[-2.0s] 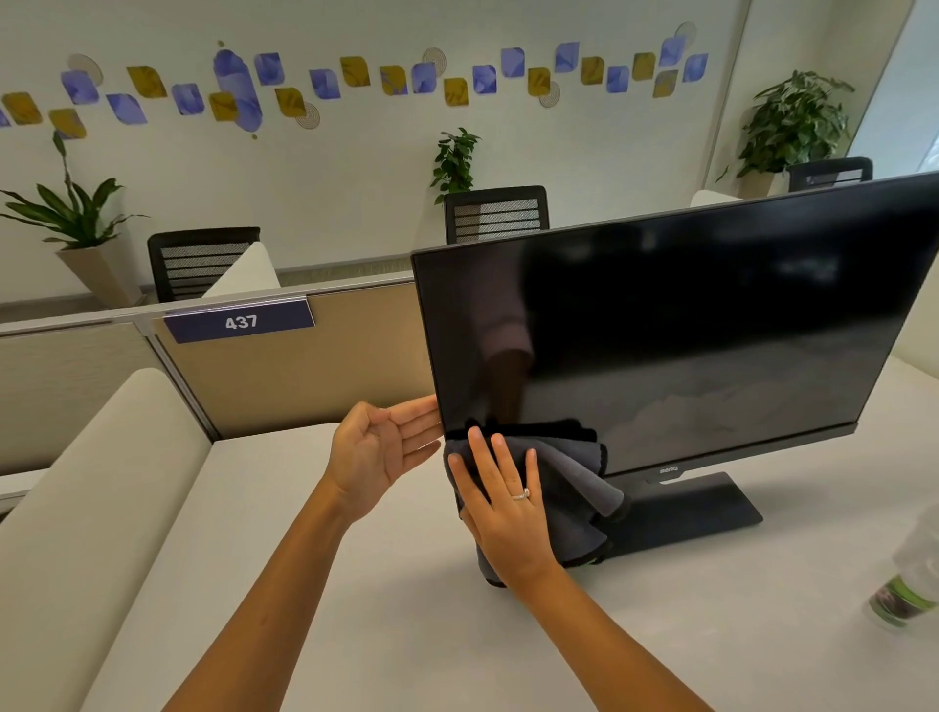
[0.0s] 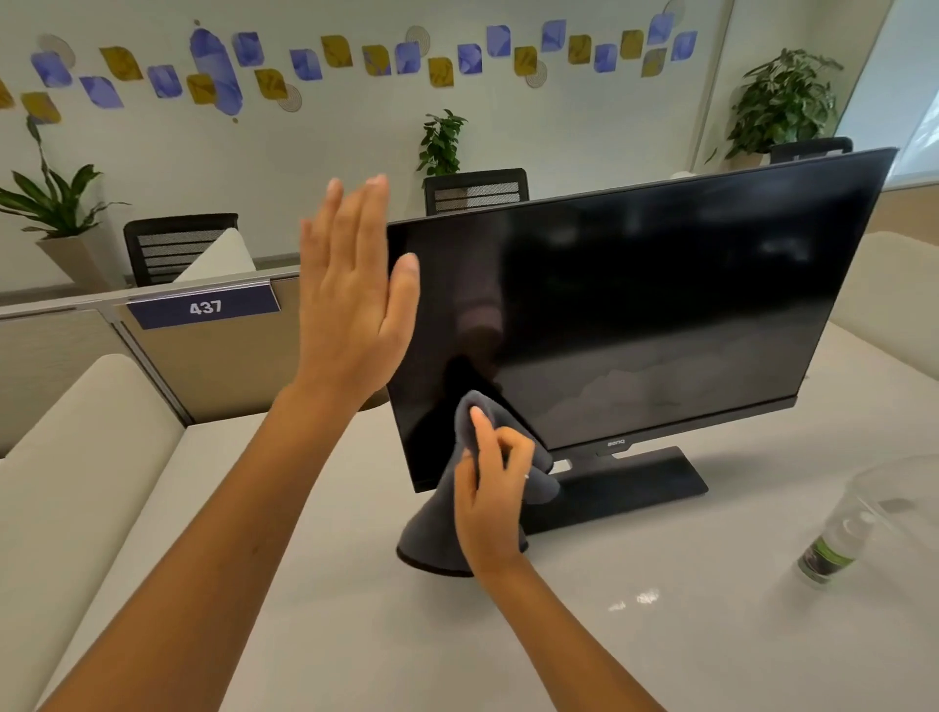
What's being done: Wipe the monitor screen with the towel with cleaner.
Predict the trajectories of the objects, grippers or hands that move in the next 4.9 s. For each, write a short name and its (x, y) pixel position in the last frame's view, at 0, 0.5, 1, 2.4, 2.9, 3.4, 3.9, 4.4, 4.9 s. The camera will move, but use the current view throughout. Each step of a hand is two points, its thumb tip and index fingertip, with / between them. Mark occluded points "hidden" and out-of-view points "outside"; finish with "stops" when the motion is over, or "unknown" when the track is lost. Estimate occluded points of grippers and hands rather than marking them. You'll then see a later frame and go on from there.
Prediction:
gray and green microfiber towel: (472, 492) (521, 480) (652, 431) (711, 431) (741, 394) (724, 443) (799, 382) (801, 376) (753, 438)
left hand: (420, 242)/(401, 174) (527, 211)/(510, 198) (554, 190)/(546, 208) (685, 184)/(667, 172) (678, 189)/(662, 167) (759, 216)/(711, 160) (797, 216)/(751, 159) (791, 221)/(759, 159) (786, 221)/(760, 160)
right hand: (456, 454)/(444, 424) (474, 475)/(498, 424) (645, 392)/(671, 359) (705, 397)/(739, 364) (706, 365)/(722, 327) (691, 417)/(729, 376) (793, 333)/(827, 305) (801, 328)/(836, 303) (774, 392)/(808, 385)

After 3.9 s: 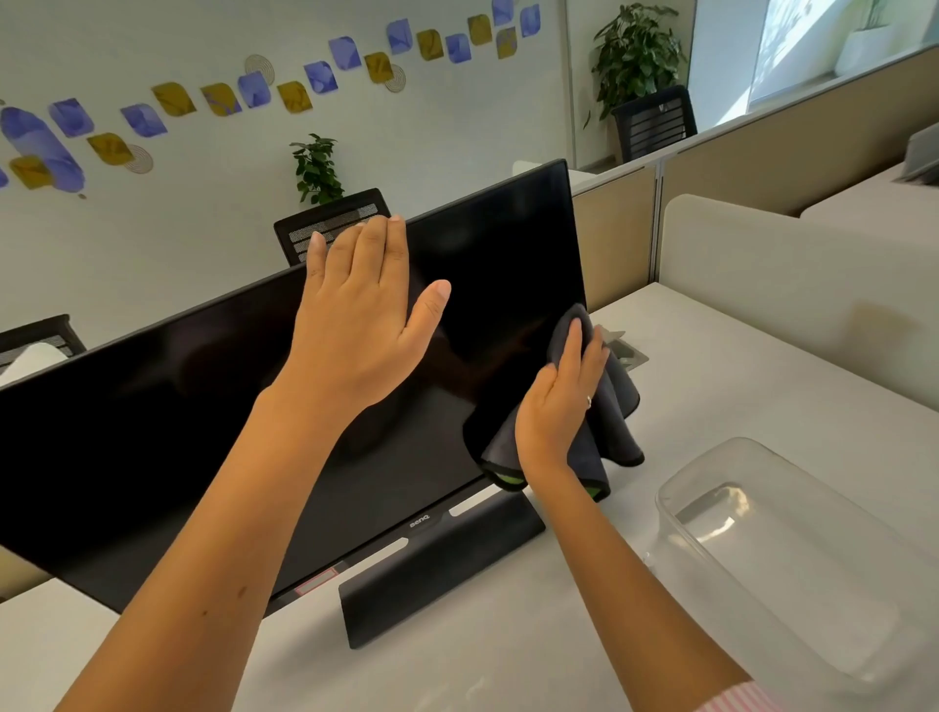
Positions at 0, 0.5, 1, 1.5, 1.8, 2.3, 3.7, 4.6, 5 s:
gray and green microfiber towel: (572, 411) (573, 404) (563, 469) (557, 488) (529, 525) (563, 473) (526, 309) (186, 469) (85, 511)
left hand: (438, 278)/(392, 215) (430, 287)/(397, 215) (426, 287)/(398, 215) (424, 287)/(398, 215) (420, 286)/(394, 216) (410, 286)/(394, 215) (271, 298)/(298, 238) outside outside
right hand: (555, 359)/(579, 321) (561, 352)/(588, 317) (572, 414)/(605, 395) (560, 429)/(593, 415) (498, 487)/(526, 457) (571, 414)/(594, 389) (457, 255)/(460, 214) (77, 433)/(78, 380) outside

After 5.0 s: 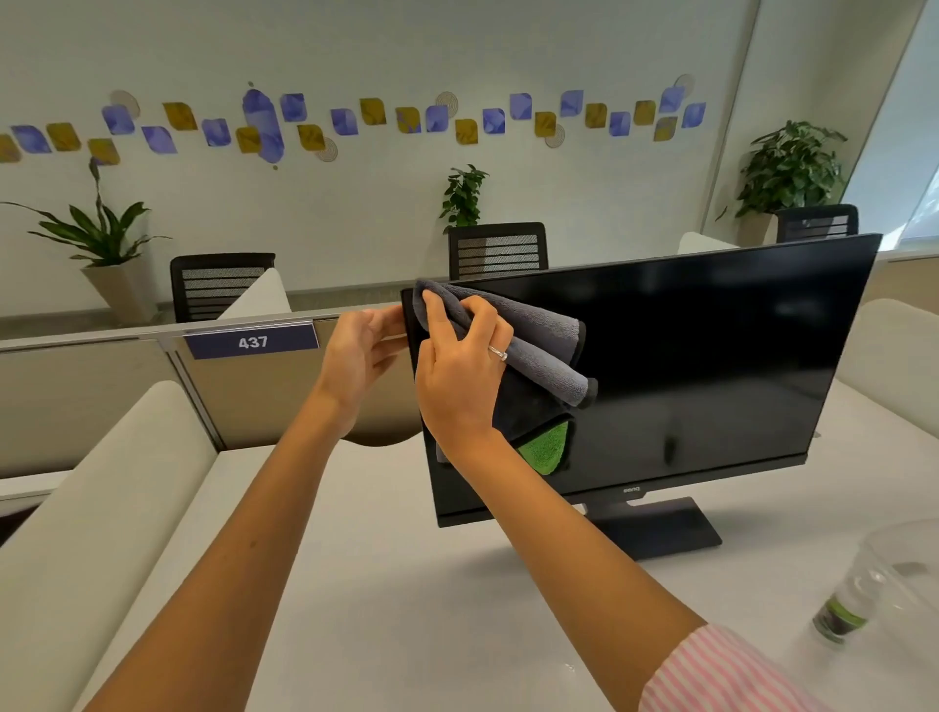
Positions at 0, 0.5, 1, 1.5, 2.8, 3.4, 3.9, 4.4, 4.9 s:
gray and green microfiber towel: (506, 374) (498, 399) (504, 499) (511, 549) (657, 443) (555, 372) (560, 478) (638, 413) (666, 375)
left hand: (366, 310)/(421, 304) (353, 319)/(414, 319) (361, 364)/(423, 375) (361, 369)/(420, 377) (425, 270)/(437, 268) (410, 269)/(442, 277) (402, 277)/(441, 276) (414, 277)/(449, 274) (415, 277)/(452, 272)
right hand: (445, 330)/(438, 296) (435, 361)/(427, 335) (449, 468)/(447, 446) (457, 554)/(448, 513) (664, 392)/(674, 352) (491, 361)/(474, 321) (534, 510)/(482, 484) (600, 409)/(591, 362) (619, 368)/(640, 333)

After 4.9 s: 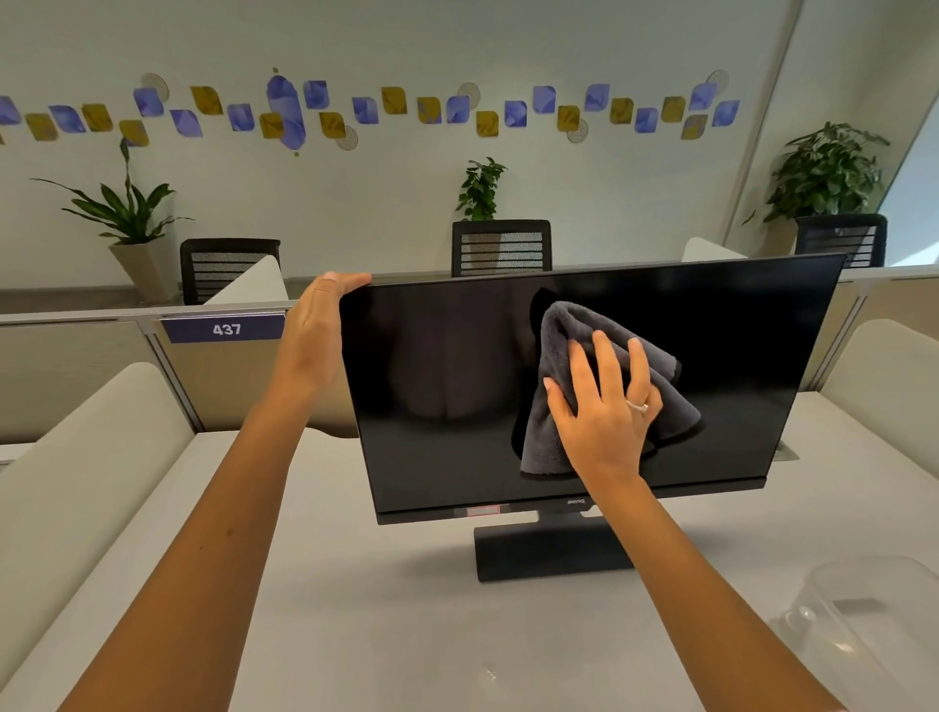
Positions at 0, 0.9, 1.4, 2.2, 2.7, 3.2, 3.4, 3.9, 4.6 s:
gray and green microfiber towel: (602, 389) (623, 399) (666, 390) (689, 378) (748, 413) (652, 468) (599, 471) (530, 392) (715, 424)
left hand: (332, 278)/(377, 274) (423, 272)/(432, 282) (492, 252)/(487, 275) (540, 257)/(547, 268) (538, 261)/(550, 264) (480, 274)/(483, 270) (423, 277)/(428, 272) (396, 284)/(406, 274) (397, 283)/(406, 276)
right hand: (555, 379)/(579, 345) (573, 399)/(579, 353) (609, 398)/(617, 354) (656, 362)/(671, 321) (755, 379)/(797, 364) (647, 435)/(678, 421) (579, 441)/(613, 424) (489, 380)/(500, 340) (736, 389)/(766, 370)

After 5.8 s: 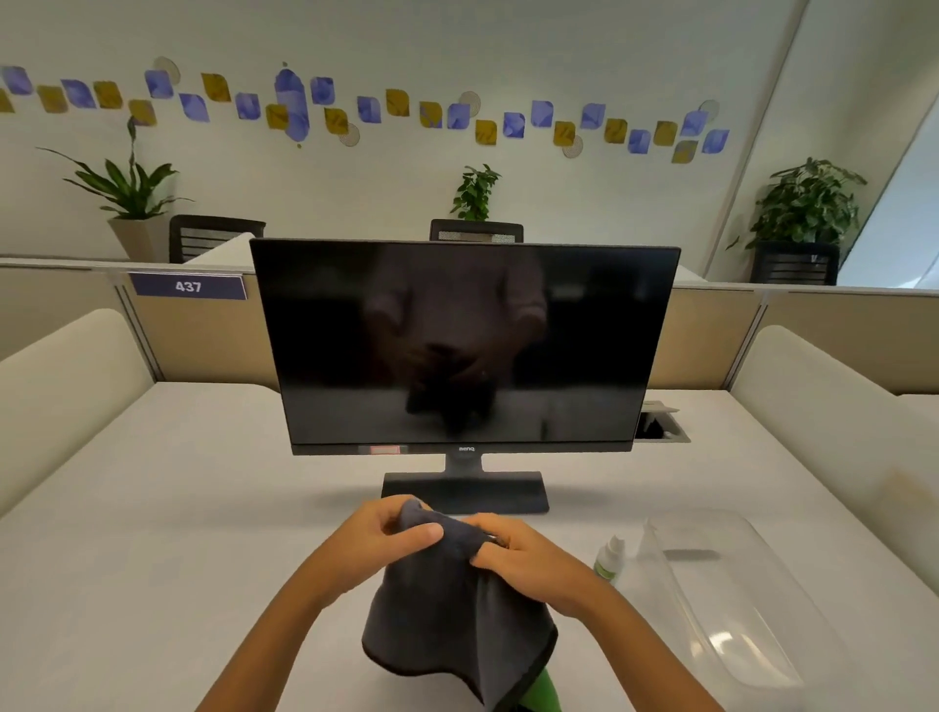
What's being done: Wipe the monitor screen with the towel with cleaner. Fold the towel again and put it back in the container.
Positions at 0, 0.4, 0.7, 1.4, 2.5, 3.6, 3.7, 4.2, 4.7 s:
gray and green microfiber towel: (462, 605) (445, 598) (399, 580) (398, 642) (406, 687) (413, 681) (413, 693) (412, 696) (447, 693)
left hand: (445, 519)/(440, 521) (435, 518)/(424, 517) (377, 514)/(365, 508) (346, 542)/(341, 541) (321, 673)/(305, 687) (332, 680)/(316, 695) outside outside/(314, 698) (386, 687)/(369, 627)
right hand: (468, 545)/(449, 528) (464, 556)/(464, 532) (480, 543)/(476, 523) (476, 547)/(483, 515) (471, 673)/(482, 689) (464, 675)/(480, 653) outside/(487, 679) (452, 699)/(465, 682) (514, 690)/(523, 675)

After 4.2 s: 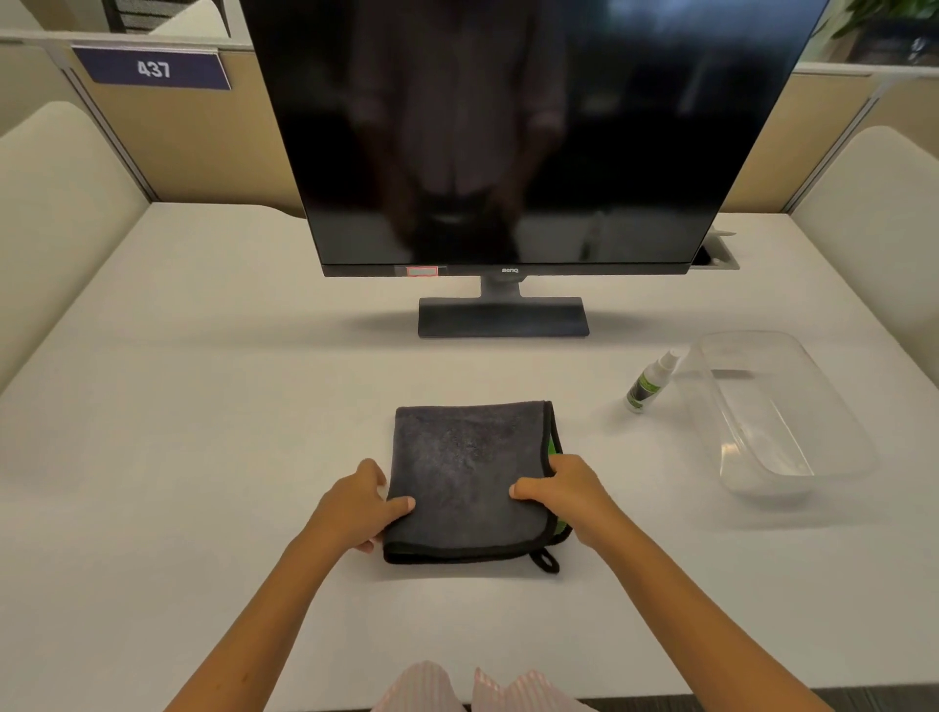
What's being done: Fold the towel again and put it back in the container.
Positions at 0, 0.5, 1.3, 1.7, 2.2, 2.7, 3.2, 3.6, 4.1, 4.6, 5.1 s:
gray and green microfiber towel: (472, 480) (501, 478) (505, 480) (495, 447) (497, 473) (501, 466) (500, 473) (492, 482) (619, 393) (838, 387) (807, 398)
left hand: (411, 492)/(384, 480) (448, 473)/(426, 429) (433, 432)/(422, 420) (422, 401)/(422, 388) (434, 522)/(441, 510) (483, 485)/(482, 452) (494, 445)/(481, 425) (512, 453)/(491, 455) (624, 387)/(595, 361) (785, 423)/(744, 381) (773, 444)/(750, 391)
right hand: (510, 482)/(520, 470) (562, 476)/(569, 466) (545, 404)/(527, 388) (561, 386)/(552, 377) (579, 500)/(560, 483) (508, 455)/(523, 445) (513, 454)/(525, 414) (527, 445)/(559, 409) (640, 367)/(620, 356) (839, 351)/(831, 364) (793, 353)/(791, 355)

